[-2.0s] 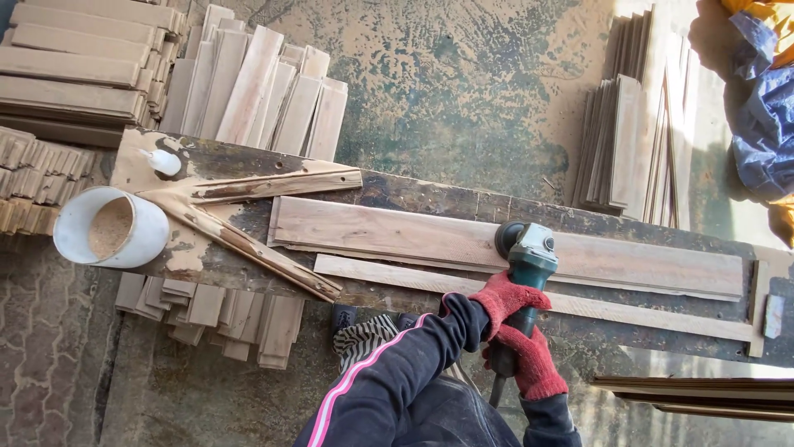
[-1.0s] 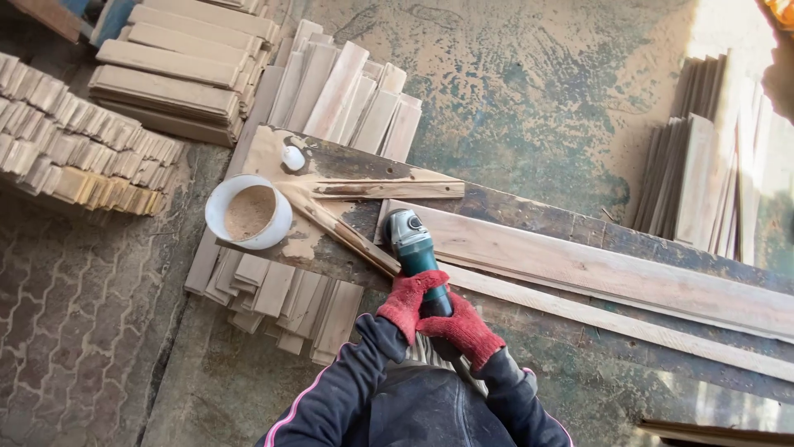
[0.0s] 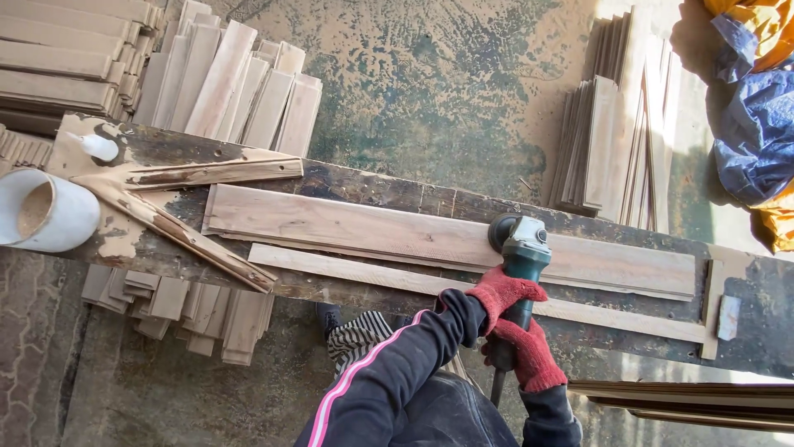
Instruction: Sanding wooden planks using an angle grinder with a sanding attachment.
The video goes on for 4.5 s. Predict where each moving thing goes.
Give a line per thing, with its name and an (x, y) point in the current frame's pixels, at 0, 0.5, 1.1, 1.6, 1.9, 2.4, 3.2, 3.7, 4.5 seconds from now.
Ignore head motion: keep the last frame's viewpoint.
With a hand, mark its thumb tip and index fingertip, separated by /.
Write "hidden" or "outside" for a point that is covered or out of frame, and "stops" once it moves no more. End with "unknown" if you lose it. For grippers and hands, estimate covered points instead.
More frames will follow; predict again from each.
teal angle grinder with sanding disc: (521, 276) (451, 273) (416, 284) (373, 281) (404, 282) (345, 274) (437, 286) (324, 263) (370, 262)
left hand: (539, 294)/(529, 283) (468, 291)/(462, 279) (429, 306)/(427, 290) (392, 300)/(385, 289) (416, 305)/(412, 289) (361, 291)/(358, 281) (447, 311)/(442, 290) (343, 271)/(340, 266) (386, 276)/(383, 266)
right hand: (497, 324)/(493, 320) (436, 330)/(440, 317) (402, 346)/(408, 334) (372, 348)/(380, 328) (395, 348)/(401, 336) (349, 341)/(356, 320) (427, 346)/(432, 339) (313, 325)/(329, 309) (364, 317)/(373, 312)

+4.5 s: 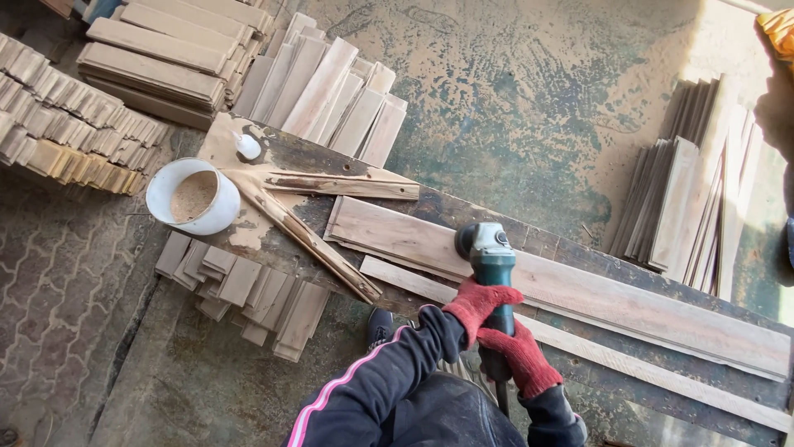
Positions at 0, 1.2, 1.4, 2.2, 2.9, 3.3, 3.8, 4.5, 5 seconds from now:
teal angle grinder with sanding disc: (493, 281) (476, 281) (463, 281) (583, 323) (472, 300) (430, 290) (469, 300) (423, 262) (659, 351)
left hand: (516, 298)/(503, 286) (498, 297)/(483, 285) (485, 299)/(474, 287) (606, 348)/(589, 335) (491, 325)/(480, 307) (448, 310)/(440, 297) (482, 325)/(476, 305) (445, 269)/(425, 266) (687, 384)/(669, 352)
right hand: (483, 333)/(484, 329) (469, 334)/(472, 328) (458, 338)/(462, 327) (556, 368)/(549, 364) (455, 360)/(459, 347) (421, 352)/(427, 336) (448, 357)/(454, 346) (411, 319)/(427, 305) (608, 383)/(613, 361)

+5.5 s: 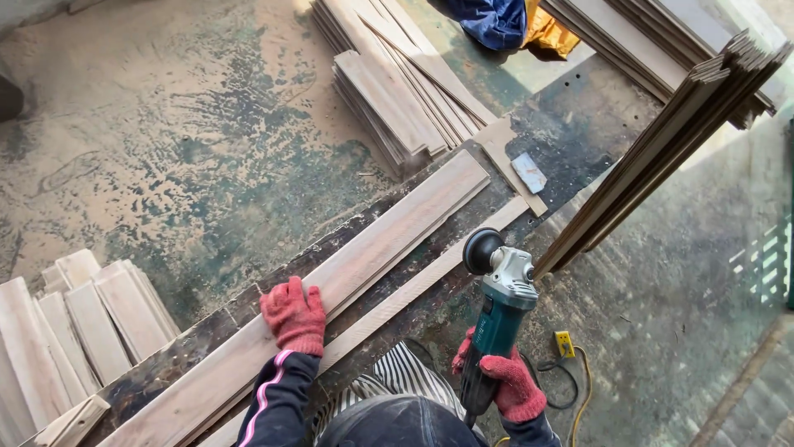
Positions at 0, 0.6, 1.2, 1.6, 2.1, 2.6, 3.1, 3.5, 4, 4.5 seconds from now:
teal angle grinder with sanding disc: (500, 319) (444, 328) (363, 431) (331, 432) (364, 348) (366, 335) (331, 361) (324, 367) (369, 326) (328, 364)
long wide wooden plank: (304, 310) (321, 316) (329, 321) stops
left hand: (316, 290)/(299, 282) (339, 330)/(306, 315) outside outside (379, 362)/(372, 340) (383, 347)/(374, 330) (351, 373)/(346, 353) (349, 385)/(347, 366) (387, 357)/(385, 336) (359, 365)/(352, 351)
right hand: (486, 367)/(471, 333) (443, 377)/(426, 345) outside/(354, 442) outside (394, 399)/(390, 376) (395, 385)/(391, 361) (361, 411)/(357, 384) (354, 419)/(347, 386) (399, 368)/(396, 343) (340, 444)/(340, 411)

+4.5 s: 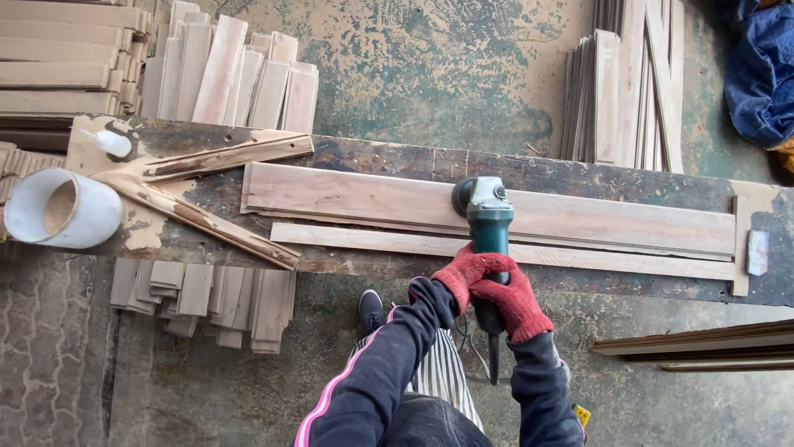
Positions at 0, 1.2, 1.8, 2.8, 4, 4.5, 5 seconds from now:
teal angle grinder with sanding disc: (490, 237) (576, 245) (471, 240) (447, 260) (478, 262) (410, 259) (467, 245)
left hand: (506, 259)/(495, 248) (596, 284)/(580, 260) (490, 259)/(485, 254) (468, 279)/(458, 262) (500, 284)/(488, 268) (431, 276)/(429, 268) (480, 249)/(481, 253)
right hand: (467, 292)/(479, 272) (551, 295)/(564, 283) (450, 302)/(461, 279) (428, 320)/(436, 297) (460, 323)/(465, 302) (396, 322)/(409, 287) (452, 307)/(458, 284)

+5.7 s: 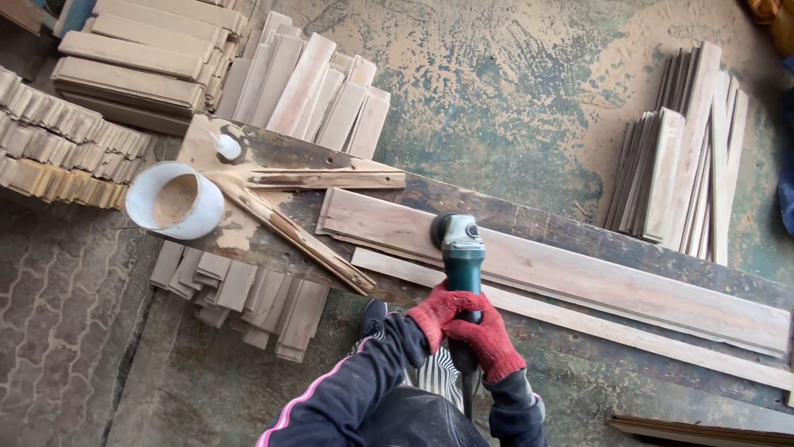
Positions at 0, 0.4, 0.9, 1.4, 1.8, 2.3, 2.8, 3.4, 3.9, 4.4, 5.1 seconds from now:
teal angle grinder with sanding disc: (463, 273) (409, 257) (535, 295) (492, 296) (399, 266) (458, 256) (486, 276) (432, 278) (567, 293) (492, 286) (404, 269)
left hand: (477, 303)/(478, 291) (425, 287)/(432, 278) (543, 325)/(541, 314) (502, 328)/(503, 316) (423, 292)/(418, 274) (473, 283)/(472, 275) (494, 305)/(498, 295) (448, 308)/(451, 298) (581, 332)/(574, 314) (505, 318)/(507, 305) (432, 300)/(425, 286)
right hand: (452, 329)/(453, 300) (399, 317)/(406, 282) (508, 343)/(520, 320) (471, 349)/(480, 321) (377, 325)/(393, 299) (439, 311)/(447, 289) (468, 328)/(478, 305) (425, 335)/(432, 296) (535, 340)/(543, 321) (475, 340)/(480, 312) (383, 329)/(401, 287)

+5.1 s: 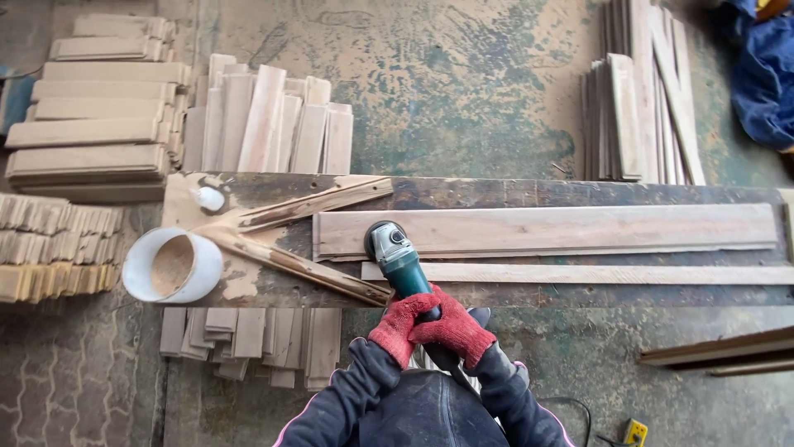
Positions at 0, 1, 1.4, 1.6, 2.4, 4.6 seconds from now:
teal angle grinder with sanding disc: (406, 277) outside outside outside outside (699, 364)
long wide wooden plank: (546, 231) (585, 248) (597, 231) (641, 227) (665, 81) (569, 251)
left hand: (440, 300)/(429, 289) (584, 275)/(585, 217) (593, 253)/(577, 210) (630, 247)/(613, 234) (739, 97)/(684, 52) (358, 261)/(318, 259)
right hand: (400, 340)/(407, 296) outside outside outside (771, 436)/(765, 397) (656, 398)/(640, 353)

